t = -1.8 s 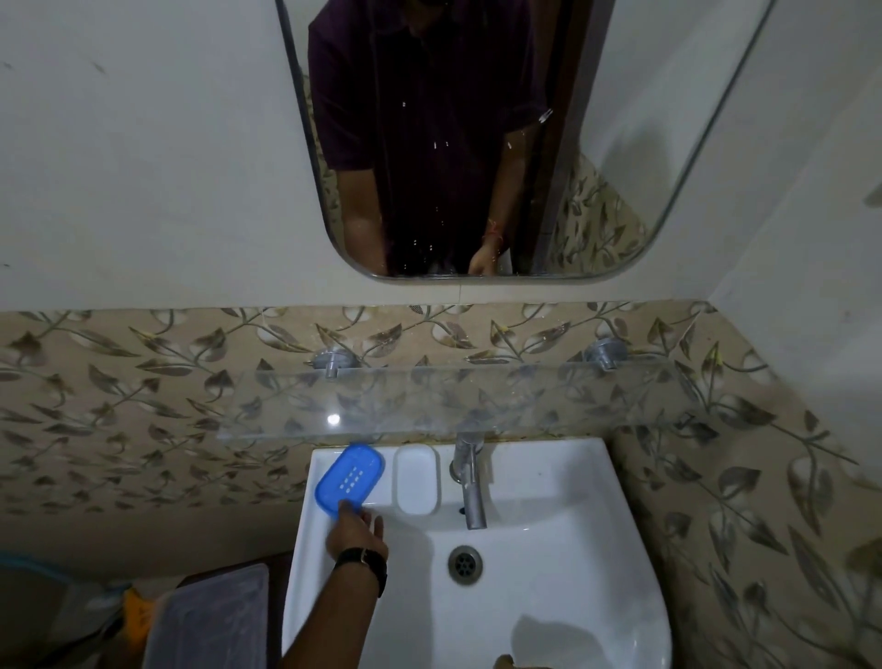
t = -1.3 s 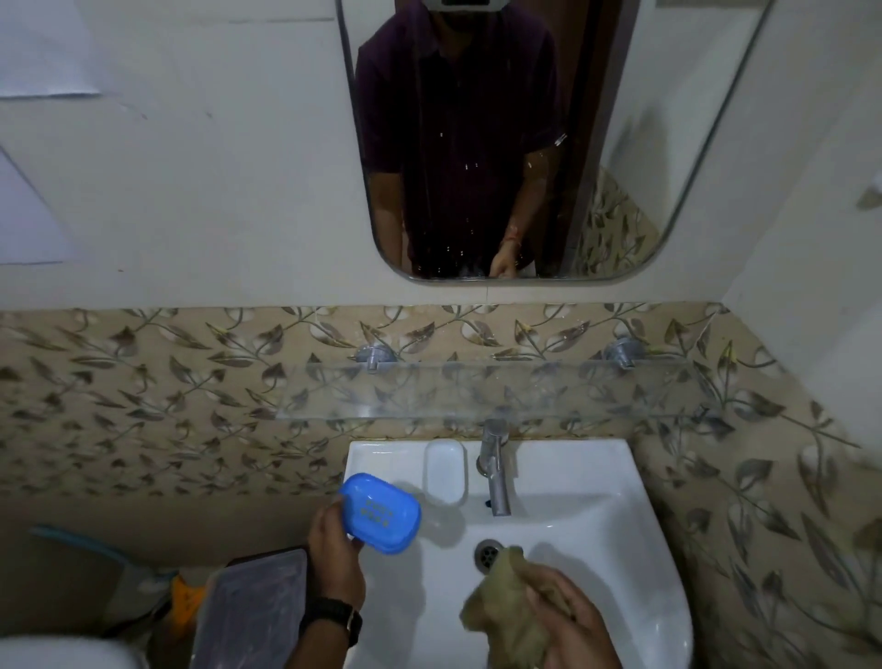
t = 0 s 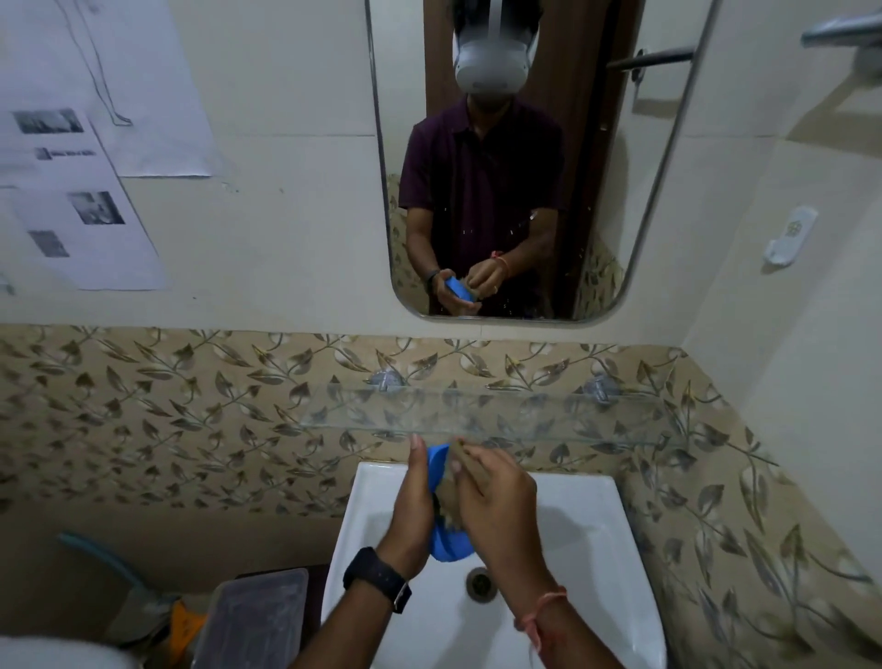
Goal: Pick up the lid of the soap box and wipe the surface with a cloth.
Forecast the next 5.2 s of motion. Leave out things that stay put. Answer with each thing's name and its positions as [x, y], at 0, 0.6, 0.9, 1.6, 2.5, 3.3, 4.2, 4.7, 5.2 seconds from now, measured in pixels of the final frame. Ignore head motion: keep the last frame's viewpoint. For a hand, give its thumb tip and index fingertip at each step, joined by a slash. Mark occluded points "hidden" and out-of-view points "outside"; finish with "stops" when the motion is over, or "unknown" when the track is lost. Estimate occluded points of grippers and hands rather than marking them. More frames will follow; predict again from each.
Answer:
blue slotted soap box base: [444, 505] [427, 490] [427, 487] [452, 485] [449, 480] [435, 464] [449, 469] [460, 481] [440, 499]
olive-brown cloth: [452, 490] [470, 483] [448, 489] [467, 519] [479, 493] [444, 502] [459, 505] [466, 506] [477, 527]
left hand: [419, 438]/[473, 456] [398, 428]/[446, 438] [407, 425]/[449, 434] [430, 448]/[461, 431] [419, 432]/[458, 412] [405, 438]/[449, 431] [433, 440]/[476, 445] [439, 446]/[484, 454] [428, 435]/[464, 441]
right hand: [462, 461]/[460, 442] [473, 473]/[464, 451] [450, 495]/[432, 475] [455, 521]/[458, 525] [482, 496]/[474, 495] [430, 503]/[421, 485] [451, 487]/[442, 471] [460, 506]/[444, 485] [488, 539]/[465, 519]

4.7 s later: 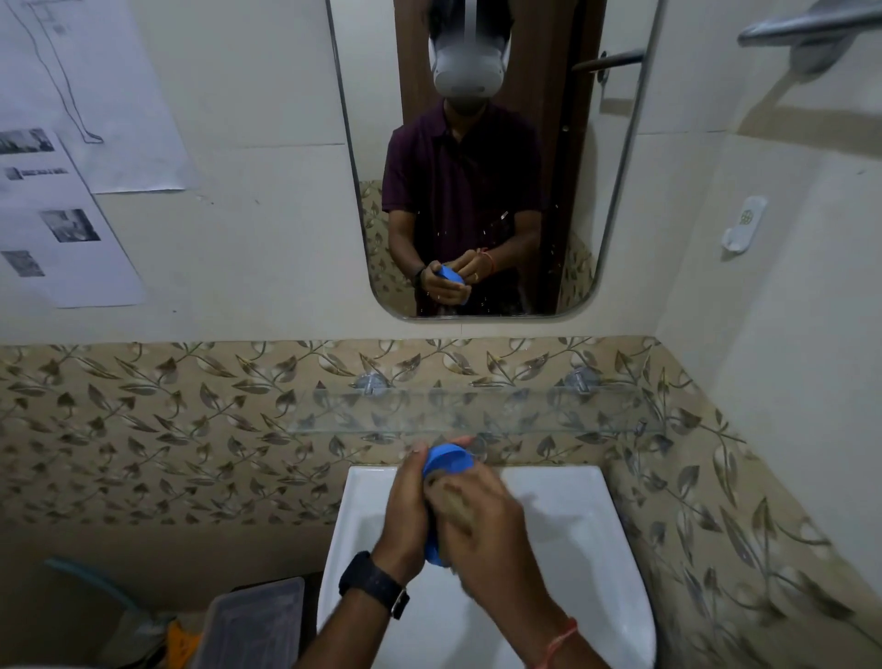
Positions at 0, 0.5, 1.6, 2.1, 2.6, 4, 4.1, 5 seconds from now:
blue slotted soap box base: [444, 476] [424, 494] [438, 488] [419, 479] [432, 490] [409, 493] [403, 486] [427, 475]
olive-brown cloth: [449, 499] [460, 519] [450, 572] [503, 506] [444, 545] [436, 470] [416, 492] [492, 524]
left hand: [422, 443]/[466, 449] [410, 432]/[446, 437] [413, 437]/[451, 421] [382, 424]/[429, 419] [404, 432]/[441, 423] [369, 436]/[417, 433] [371, 432]/[419, 428] [396, 443]/[393, 458]
right hand: [443, 500]/[427, 480] [471, 530]/[449, 512] [432, 534]/[429, 546] [494, 476]/[488, 457] [439, 528]/[433, 536] [447, 474]/[420, 449] [428, 505]/[403, 483] [500, 502]/[496, 483]

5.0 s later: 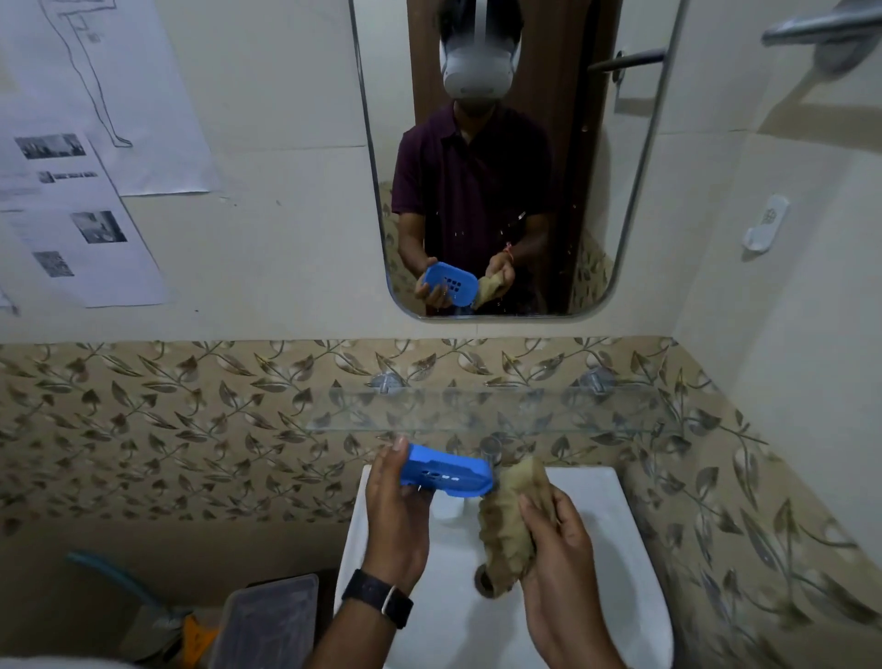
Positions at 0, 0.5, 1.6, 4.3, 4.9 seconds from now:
blue slotted soap box base: [446, 472] [453, 505] [536, 522] [403, 472] [422, 430]
olive-brown cloth: [511, 521] [532, 538] [466, 568] [405, 506] [514, 550]
left hand: [415, 440]/[412, 455] [446, 447]/[445, 452] [561, 537]/[556, 492] [422, 418]/[424, 419] [362, 389]/[391, 410]
right hand: [519, 499]/[515, 481] [529, 523]/[537, 499] [480, 564]/[457, 545] [428, 530]/[390, 499] [519, 521]/[500, 501]

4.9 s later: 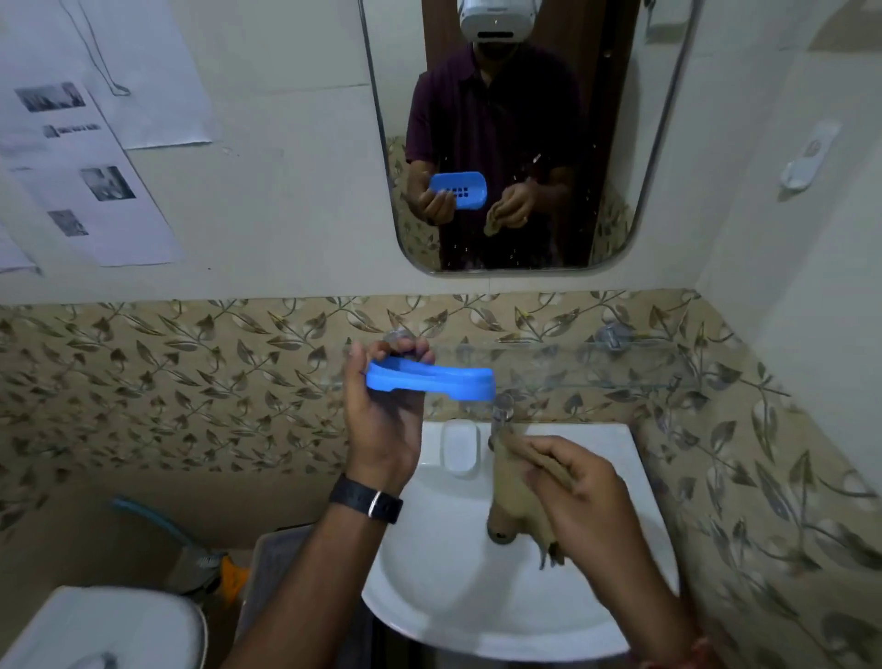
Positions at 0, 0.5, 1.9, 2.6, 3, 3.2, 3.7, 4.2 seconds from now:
blue slotted soap box base: [430, 379] [499, 393] [492, 418] [485, 443] [424, 410] [448, 425] [451, 424] [481, 441]
olive-brown cloth: [521, 494] [487, 423] [509, 438] [548, 473] [533, 473] [491, 402] [504, 421] [506, 523]
left hand: [369, 339]/[398, 359] [451, 393]/[496, 402] [468, 397]/[494, 410] [499, 458]/[451, 379] [396, 399]/[440, 384] [411, 405]/[469, 396] [429, 411]/[463, 398] [461, 427]/[479, 421]
right hand: [527, 467]/[508, 448] [497, 439]/[477, 410] [506, 448]/[492, 429] [528, 445]/[532, 431] [529, 450]/[532, 431] [482, 408]/[474, 376] [519, 430]/[494, 406] [483, 486]/[469, 472]

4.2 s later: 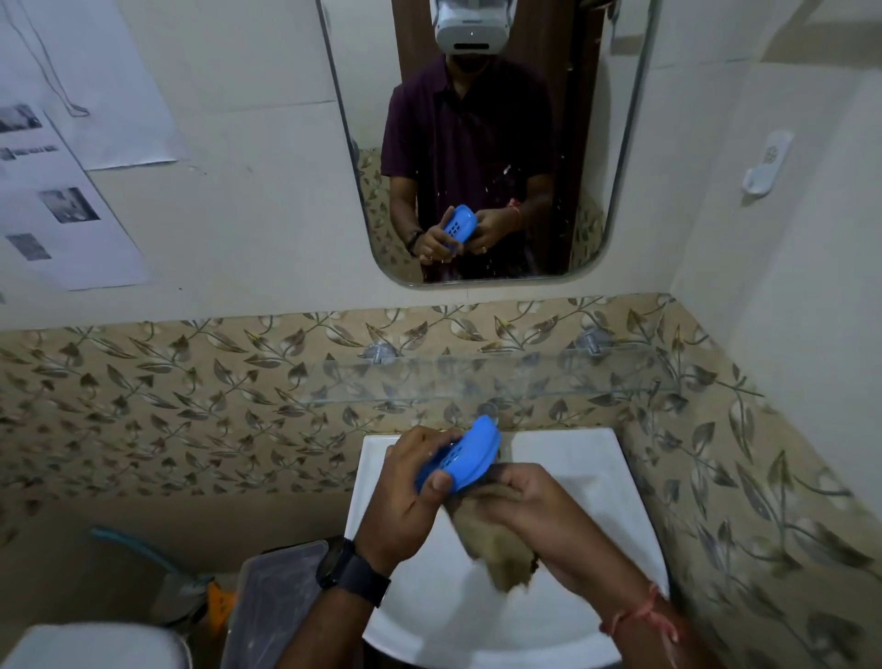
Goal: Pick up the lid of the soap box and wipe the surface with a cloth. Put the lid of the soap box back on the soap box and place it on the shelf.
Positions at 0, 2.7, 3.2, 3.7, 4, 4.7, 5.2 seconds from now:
blue slotted soap box base: [462, 457] hidden hidden [414, 513] [406, 490] [381, 503] [398, 505]
white soap box lid with blue print: hidden [445, 456] [445, 456] [445, 456] [445, 456] [445, 456] [456, 574]
olive-brown cloth: [492, 538] hidden [593, 451] stops

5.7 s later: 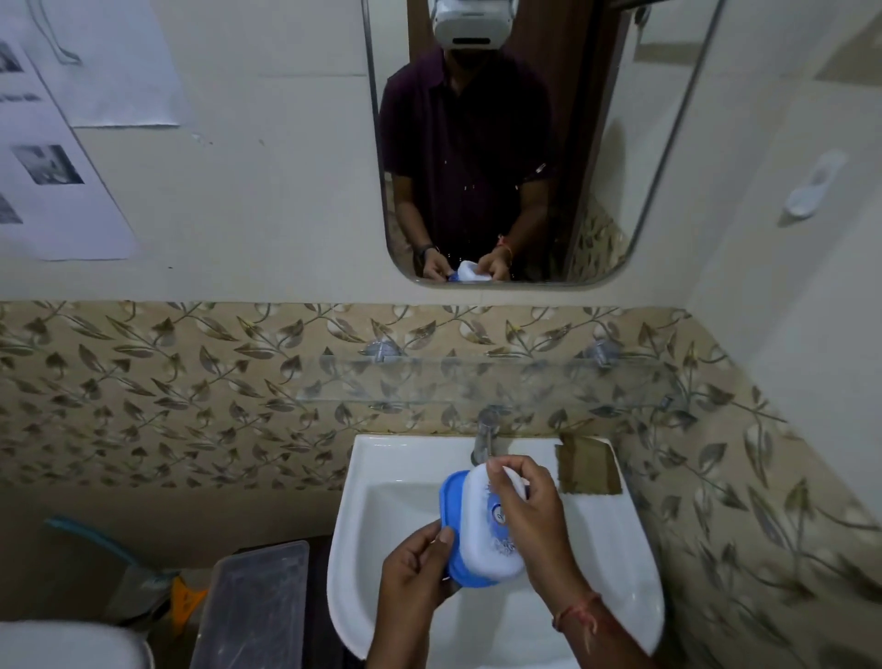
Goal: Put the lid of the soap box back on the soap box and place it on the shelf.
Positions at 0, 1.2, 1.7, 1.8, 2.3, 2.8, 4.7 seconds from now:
blue slotted soap box base: [456, 528] [477, 516] [488, 518] [485, 519] [496, 494] [497, 377] [479, 390]
white soap box lid with blue print: [493, 521] [514, 518] [524, 521] [519, 522] [496, 458] [500, 348] [479, 365]
left hand: [452, 531]/[462, 521] [482, 525]/[494, 507] [529, 545]/[519, 512] [547, 573]/[518, 515] [461, 451]/[459, 451] [469, 347]/[476, 336] [542, 589]/[553, 586]
right hand: [494, 465]/[491, 466] [507, 462]/[508, 457] [515, 464]/[521, 461] [507, 469]/[515, 466] [540, 458]/[546, 444] [523, 365]/[539, 341] [605, 474]/[602, 482]

